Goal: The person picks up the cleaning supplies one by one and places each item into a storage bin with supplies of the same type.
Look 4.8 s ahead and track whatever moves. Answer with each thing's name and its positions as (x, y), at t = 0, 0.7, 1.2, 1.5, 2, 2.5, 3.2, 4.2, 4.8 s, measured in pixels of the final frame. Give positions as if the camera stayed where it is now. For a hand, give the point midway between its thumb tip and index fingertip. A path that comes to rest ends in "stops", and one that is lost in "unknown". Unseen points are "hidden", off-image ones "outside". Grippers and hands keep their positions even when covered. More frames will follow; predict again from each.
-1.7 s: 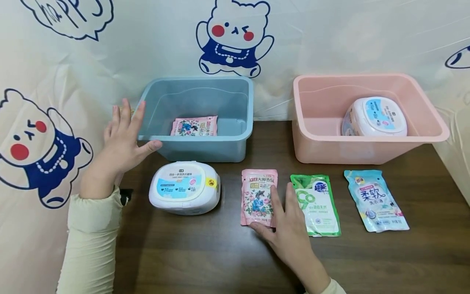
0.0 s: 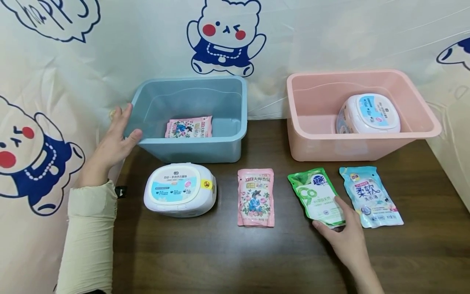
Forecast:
green and white detergent pouch: (317, 198) (322, 196) (322, 197) (320, 197) (314, 189) (303, 175) (264, 144) (248, 132) (219, 105)
right hand: (319, 209) (331, 205) (334, 206) (334, 204) (331, 193) (325, 178) (284, 143) (261, 127) (231, 97)

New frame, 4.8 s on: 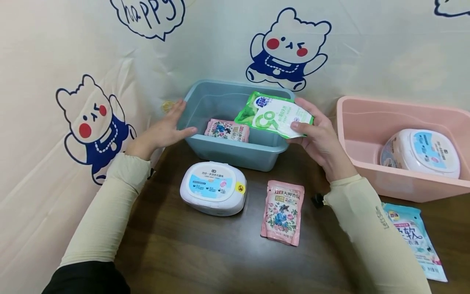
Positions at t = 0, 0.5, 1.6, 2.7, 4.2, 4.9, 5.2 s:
green and white detergent pouch: (275, 115) (251, 104) (247, 113) (258, 134) stops
right hand: (287, 109) (258, 95) (246, 101) (248, 98) (294, 137) (303, 202) (296, 233)

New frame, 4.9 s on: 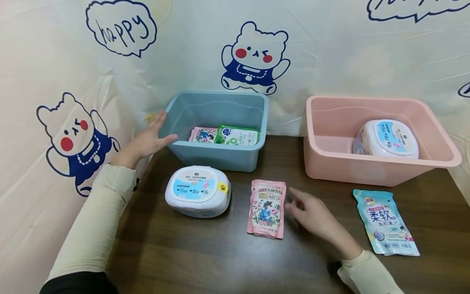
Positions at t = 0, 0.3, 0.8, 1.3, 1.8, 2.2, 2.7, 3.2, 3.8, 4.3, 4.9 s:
pink floral detergent pouch: (267, 209) (267, 209) (276, 200) (283, 191) (283, 191) (285, 191) (284, 191) (282, 185) (281, 182) (280, 167) (273, 150)
right hand: (281, 196) (277, 226) (288, 207) (290, 190) (290, 191) (292, 189) (293, 188) (296, 182) (297, 178) (298, 165) (285, 147)

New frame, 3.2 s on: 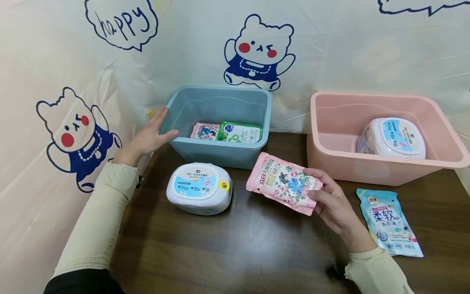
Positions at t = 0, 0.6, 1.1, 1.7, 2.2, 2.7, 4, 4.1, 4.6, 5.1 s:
pink floral detergent pouch: (285, 184) (284, 181) (283, 165) (276, 148) (267, 139) (254, 121) (229, 104) (229, 105) (227, 111) (233, 133)
right hand: (300, 181) (301, 178) (302, 164) (288, 145) (280, 135) (267, 115) (234, 93) (234, 93) (233, 98) (234, 97)

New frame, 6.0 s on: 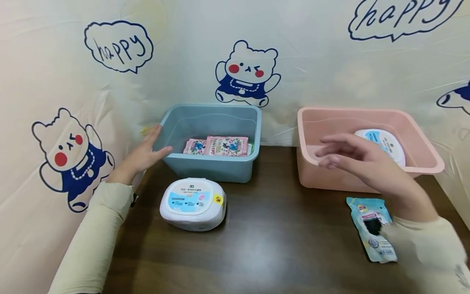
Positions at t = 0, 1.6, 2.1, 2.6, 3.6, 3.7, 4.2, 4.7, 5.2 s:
light blue detergent pouch: (371, 229) (392, 233) hidden hidden (372, 225) (369, 224) (356, 219) (345, 210) (336, 200)
right hand: (318, 151) (414, 226) unknown

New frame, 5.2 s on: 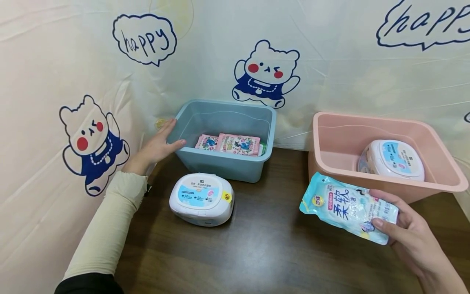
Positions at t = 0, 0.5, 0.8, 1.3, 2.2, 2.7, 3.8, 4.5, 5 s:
light blue detergent pouch: (350, 208) (329, 191) (317, 181) (290, 161) (268, 144) (250, 129) (228, 120) (226, 122) (227, 142)
right hand: (366, 207) (346, 188) (332, 177) (302, 156) (276, 138) (259, 122) (231, 110) (230, 111) (234, 107)

